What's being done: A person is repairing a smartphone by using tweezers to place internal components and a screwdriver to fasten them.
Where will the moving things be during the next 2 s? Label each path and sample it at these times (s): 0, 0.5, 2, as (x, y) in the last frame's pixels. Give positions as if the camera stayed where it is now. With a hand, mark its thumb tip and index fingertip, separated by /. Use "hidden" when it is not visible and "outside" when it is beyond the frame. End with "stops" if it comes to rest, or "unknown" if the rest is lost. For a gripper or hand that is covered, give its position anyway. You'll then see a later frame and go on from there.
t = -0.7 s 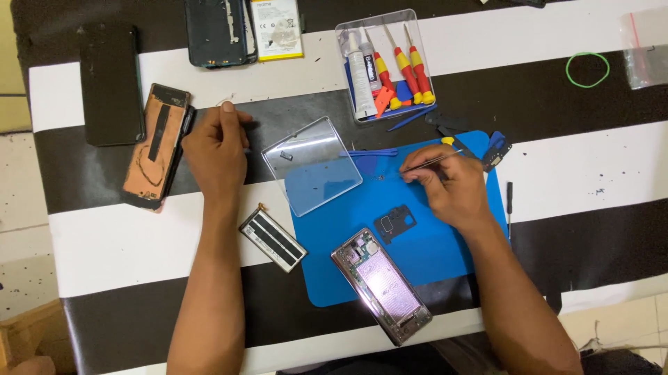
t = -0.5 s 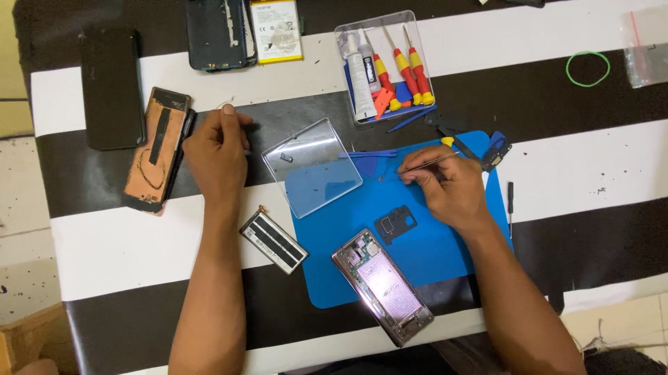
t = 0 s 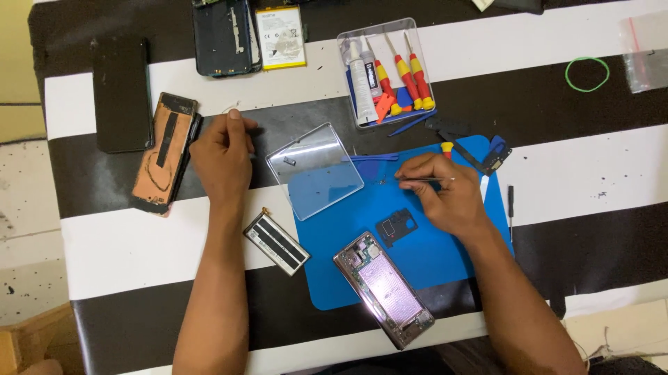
right hand: (405, 175)/(409, 177) (395, 182)/(399, 184) (396, 173)/(395, 181)

